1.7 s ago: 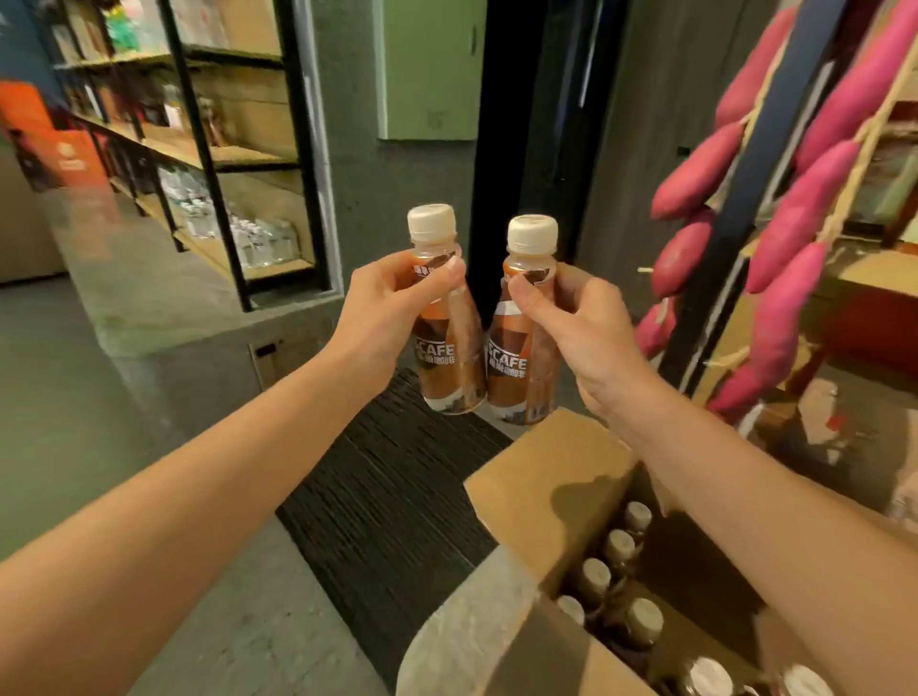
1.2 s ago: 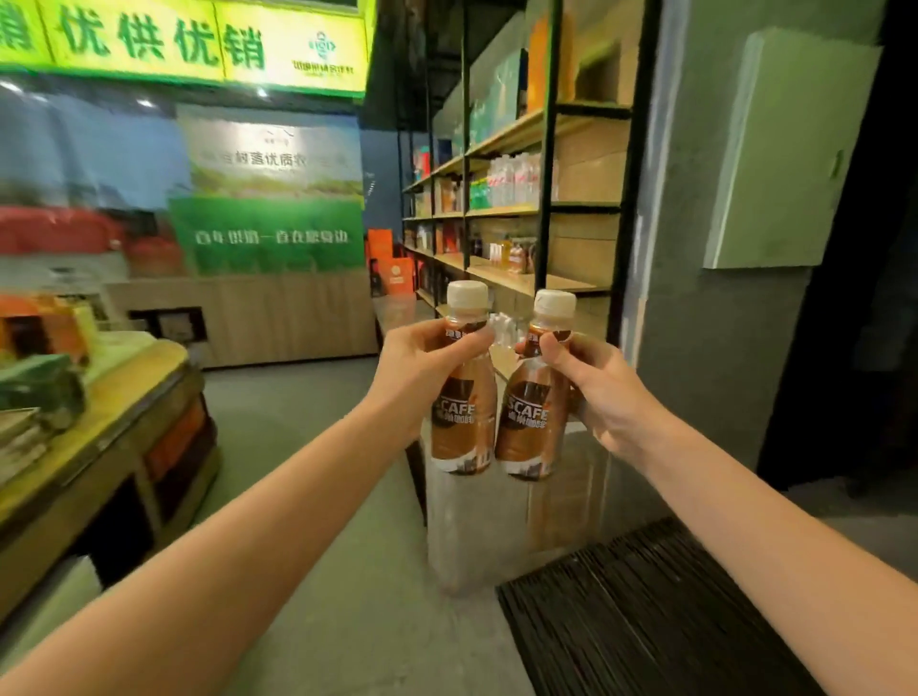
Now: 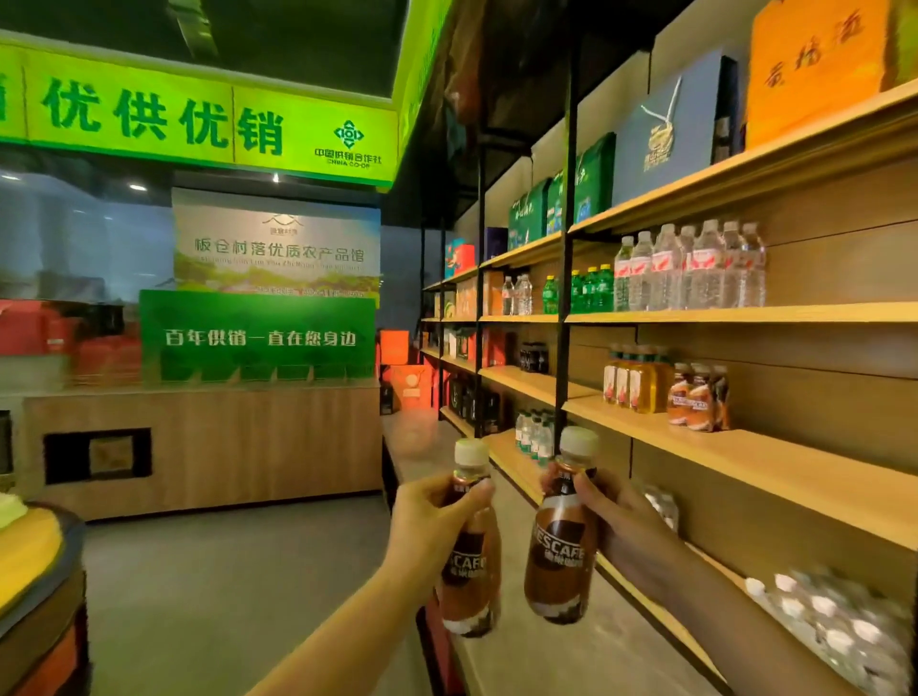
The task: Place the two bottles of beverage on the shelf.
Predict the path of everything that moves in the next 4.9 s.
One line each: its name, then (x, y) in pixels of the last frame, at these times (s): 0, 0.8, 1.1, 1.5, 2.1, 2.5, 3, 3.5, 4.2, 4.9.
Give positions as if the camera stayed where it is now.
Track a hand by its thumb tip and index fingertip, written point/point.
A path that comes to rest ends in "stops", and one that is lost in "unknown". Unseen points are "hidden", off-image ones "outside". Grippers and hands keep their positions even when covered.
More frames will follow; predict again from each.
brown Nescafe coffee bottle: (469, 545) (562, 416) (608, 398) (644, 382) (653, 388) (666, 393) (676, 397) (677, 397) (679, 396) (628, 379)
brown Nescafe coffee bottle: (565, 528) (590, 403) (616, 392) (634, 373) (642, 378) (652, 382) (665, 388) (664, 386) (665, 386) (642, 382)
left hand: (490, 477)/(491, 476) (571, 391)/(571, 389) (613, 378)/(612, 376) (653, 367)/(658, 364) (666, 377)/(672, 371) (661, 414)/(667, 409) (672, 422)/(675, 418) (674, 420)/(678, 419) (674, 420)/(676, 417) (666, 448)/(705, 428)
right hand: (568, 470)/(550, 468) (601, 386)/(596, 385) (631, 380)/(627, 379) (668, 368)/(665, 370) (680, 381)/(679, 379) (663, 411)/(698, 425) (672, 418)/(705, 429) (670, 418)/(698, 425) (667, 417)/(709, 428) (683, 464)/(734, 451)

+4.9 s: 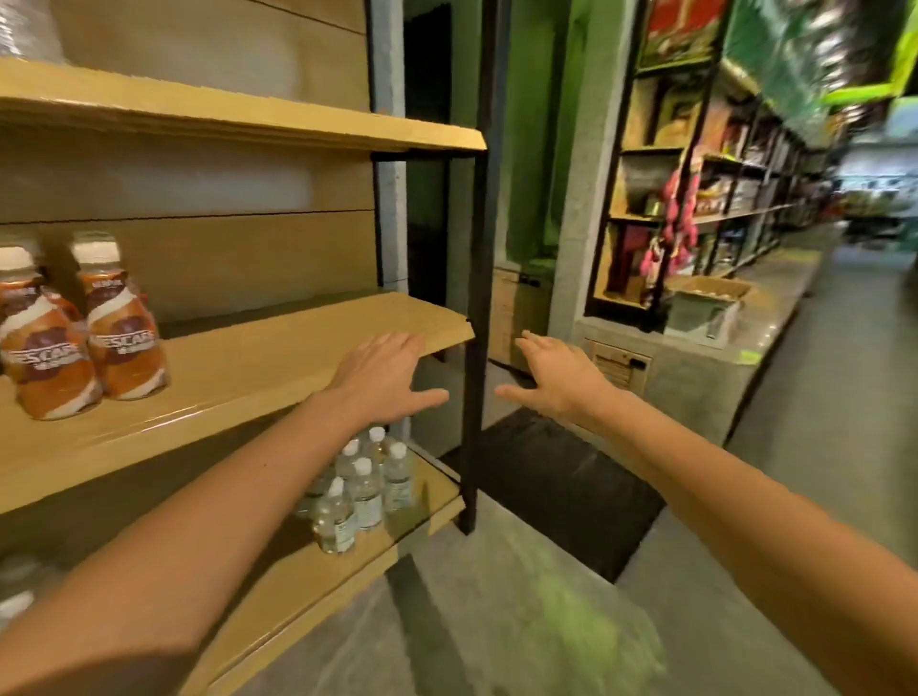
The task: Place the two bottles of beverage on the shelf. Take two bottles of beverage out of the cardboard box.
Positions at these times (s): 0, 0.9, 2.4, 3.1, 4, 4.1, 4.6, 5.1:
left hand: (455, 384)/(430, 329) outside (847, 287)/(826, 278) (779, 276)/(760, 270) (721, 298)/(705, 291) (718, 301)/(701, 295) (715, 312)/(709, 310) (712, 310)/(709, 308)
right hand: (491, 382)/(512, 327) outside (853, 289)/(854, 275) (784, 277)/(777, 271) (723, 295)/(710, 289) (719, 298)/(706, 294) (712, 311)/(701, 311) (711, 309)/(700, 311)

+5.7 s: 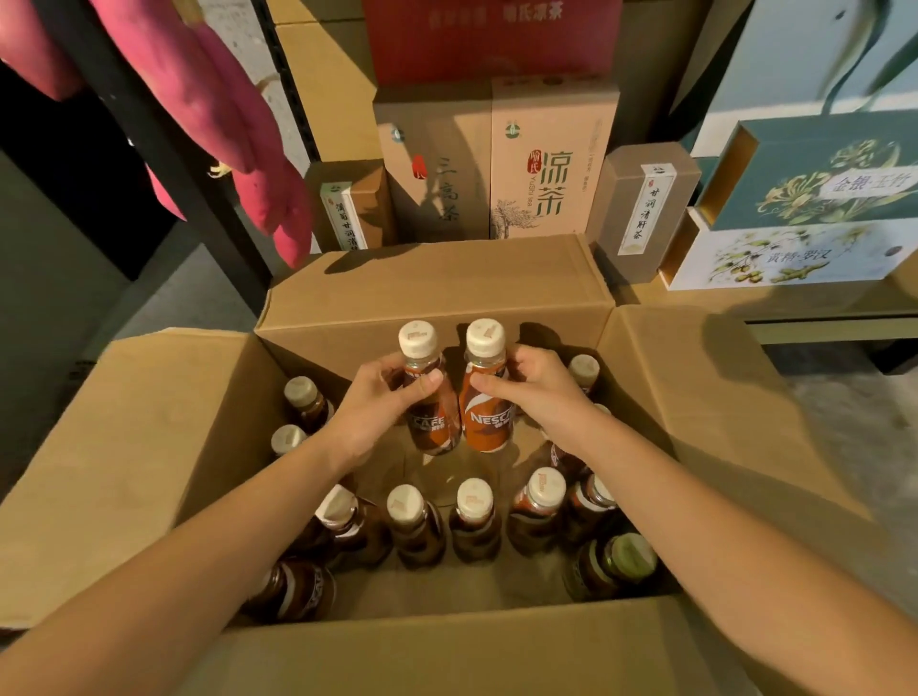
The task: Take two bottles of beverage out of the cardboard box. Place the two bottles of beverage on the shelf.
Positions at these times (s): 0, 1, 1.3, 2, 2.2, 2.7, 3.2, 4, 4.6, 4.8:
brown Nescafe coffee bottle: (429, 390) hidden hidden hidden hidden hidden hidden outside outside outside
brown Nescafe coffee bottle: (486, 389) hidden hidden hidden hidden hidden hidden outside outside outside

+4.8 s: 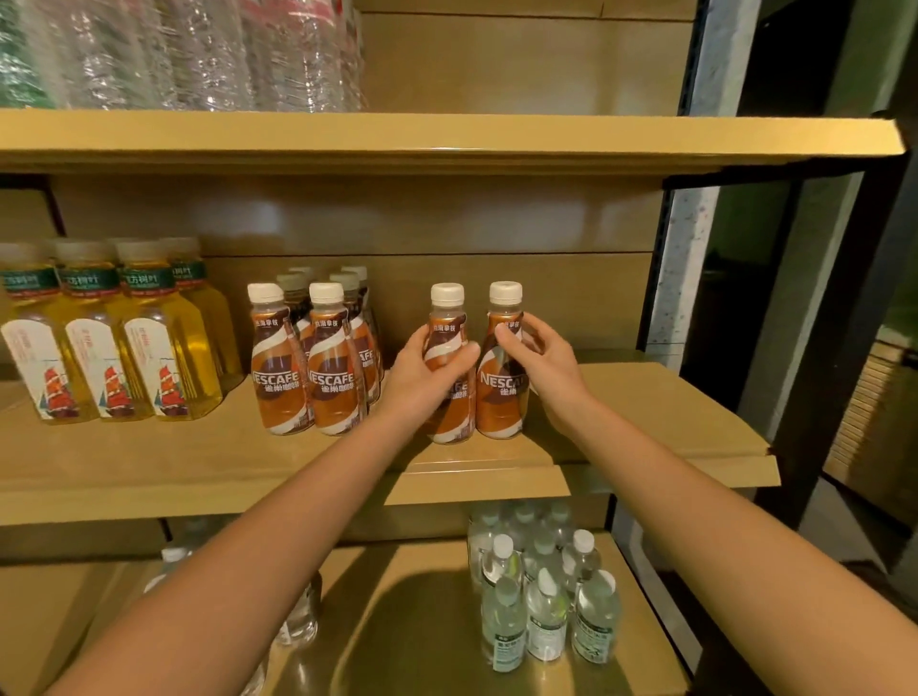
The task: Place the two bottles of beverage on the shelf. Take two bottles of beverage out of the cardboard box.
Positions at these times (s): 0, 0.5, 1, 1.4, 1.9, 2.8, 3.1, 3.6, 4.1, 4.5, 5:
brown Nescafe coffee bottle: (449, 366) (447, 361) (443, 339) (441, 337) (442, 332) hidden hidden hidden hidden hidden hidden
brown Nescafe coffee bottle: (502, 363) (499, 357) (488, 336) (486, 335) (486, 331) hidden hidden hidden hidden hidden hidden
left hand: (476, 358)/(453, 339) (466, 409)/(427, 402) (464, 376)/(429, 376) (464, 371)/(430, 389) (465, 389)/(434, 357) unknown
right hand: (495, 339)/(513, 325) (486, 403)/(506, 398) (477, 377)/(497, 361) (474, 377)/(496, 365) (507, 393)/(537, 358) unknown

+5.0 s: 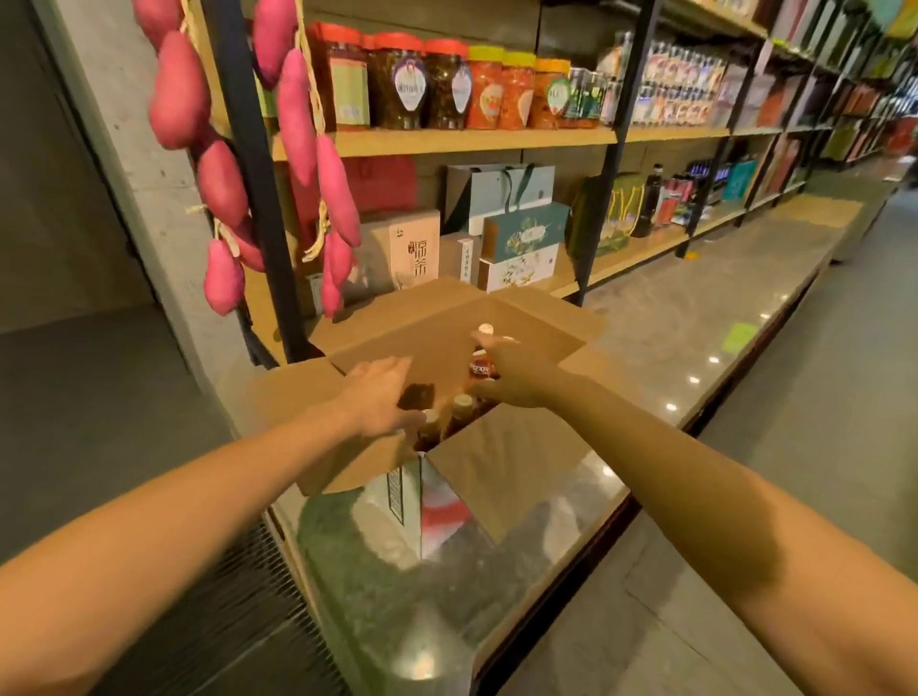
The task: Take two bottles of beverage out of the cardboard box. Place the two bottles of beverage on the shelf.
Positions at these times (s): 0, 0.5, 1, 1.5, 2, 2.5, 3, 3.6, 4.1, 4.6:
brown Nescafe coffee bottle: hidden (433, 442) (433, 442) (436, 449) (436, 436) (397, 347) outside hidden hidden hidden
brown Nescafe coffee bottle: hidden (463, 428) (463, 428) (465, 424) (461, 422) (442, 328) (72, 368) hidden hidden hidden
left hand: (433, 411)/(413, 360) (436, 420)/(425, 372) (449, 436)/(417, 414) (445, 449)/(422, 438) (445, 432)/(424, 427) (390, 326)/(361, 338) outside unknown
right hand: (459, 381)/(461, 342) (465, 394)/(441, 370) (464, 419)/(432, 403) (459, 431)/(436, 419) (453, 432)/(437, 423) (419, 325)/(411, 327) outside unknown

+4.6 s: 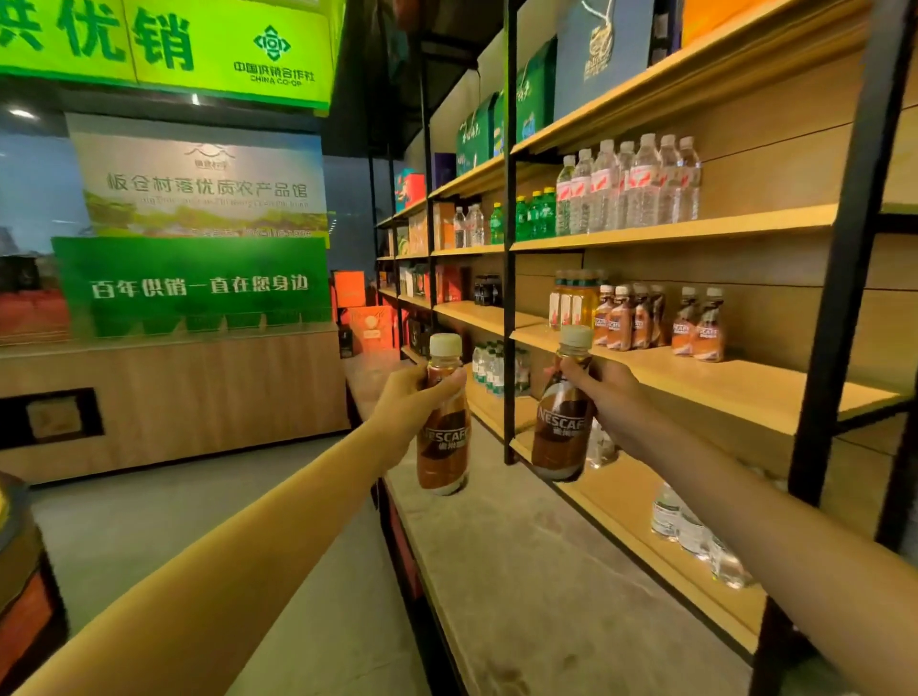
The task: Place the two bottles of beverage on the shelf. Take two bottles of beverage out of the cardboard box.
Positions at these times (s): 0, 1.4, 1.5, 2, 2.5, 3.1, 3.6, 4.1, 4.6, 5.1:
brown Nescafe coffee bottle: (443, 416) (627, 318) (632, 319) (643, 322) (666, 324) (677, 324) (644, 312) hidden hidden hidden
brown Nescafe coffee bottle: (565, 406) (649, 322) (650, 321) (656, 322) (688, 328) (695, 326) (660, 315) hidden hidden hidden
left hand: (462, 370)/(463, 372) (643, 302)/(647, 303) (649, 304)/(653, 304) (649, 336)/(659, 329) (666, 345)/(678, 353) (676, 343)/(685, 343) (642, 345)/(651, 323) (703, 450)/(785, 431) unknown
right hand: (561, 357)/(552, 366) (665, 307)/(667, 310) (668, 308)/(669, 310) (657, 335)/(691, 342) (680, 355)/(717, 364) (686, 353)/(728, 355) (673, 360)/(714, 353) (758, 495)/(840, 499) unknown

